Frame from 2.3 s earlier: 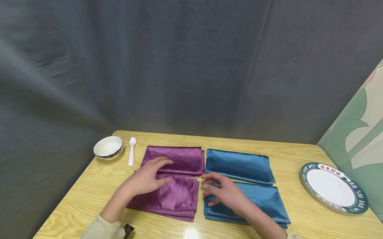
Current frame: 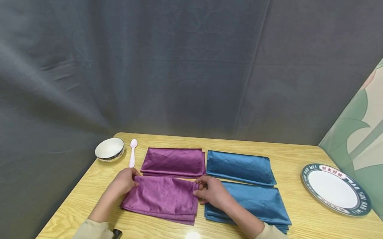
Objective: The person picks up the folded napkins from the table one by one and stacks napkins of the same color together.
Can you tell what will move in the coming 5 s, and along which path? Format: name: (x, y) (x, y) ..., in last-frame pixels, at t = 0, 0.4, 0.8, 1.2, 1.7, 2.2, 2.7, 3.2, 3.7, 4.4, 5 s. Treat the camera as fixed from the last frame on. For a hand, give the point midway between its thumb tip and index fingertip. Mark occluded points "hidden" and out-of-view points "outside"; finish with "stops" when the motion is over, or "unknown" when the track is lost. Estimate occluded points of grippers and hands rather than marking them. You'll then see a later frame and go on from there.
folded purple napkin: (162, 198) (163, 199) (163, 200) (162, 198) (164, 193) (164, 189) (167, 182) (169, 175) (173, 169) (172, 166) (174, 162)
right hand: (197, 189) (199, 193) (199, 191) (199, 189) (200, 183) (198, 180) (201, 173) (204, 166) (206, 160) (205, 155) (207, 152)

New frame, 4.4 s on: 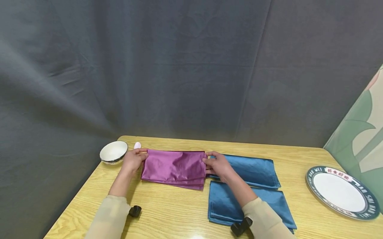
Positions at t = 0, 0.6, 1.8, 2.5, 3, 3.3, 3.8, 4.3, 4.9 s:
left hand: (152, 153) (153, 152) (154, 150) (174, 154) (190, 163) (196, 170) (203, 177) (207, 182) (212, 186)
right hand: (207, 157) (210, 154) (215, 151) (219, 156) (229, 165) (238, 172) (259, 181) (276, 185) (293, 192)

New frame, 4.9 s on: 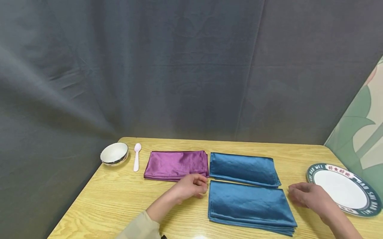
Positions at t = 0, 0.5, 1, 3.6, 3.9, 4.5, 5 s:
folded teal napkin: (250, 206) (250, 206) (254, 209) (251, 203) (248, 198) (247, 192) (246, 187)
left hand: (212, 186) (216, 187) (219, 190) (218, 187) (216, 182) (216, 175) (215, 170)
right hand: (294, 190) (288, 194) (286, 196) unknown

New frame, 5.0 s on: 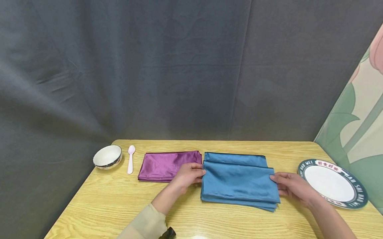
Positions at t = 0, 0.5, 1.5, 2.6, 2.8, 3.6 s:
folded teal napkin: (239, 185) (237, 180) (235, 173) (235, 169) stops
left hand: (209, 170) (207, 167) (206, 161) (207, 157) (207, 156) unknown
right hand: (274, 179) (271, 175) (266, 165) (265, 160) (264, 158) unknown

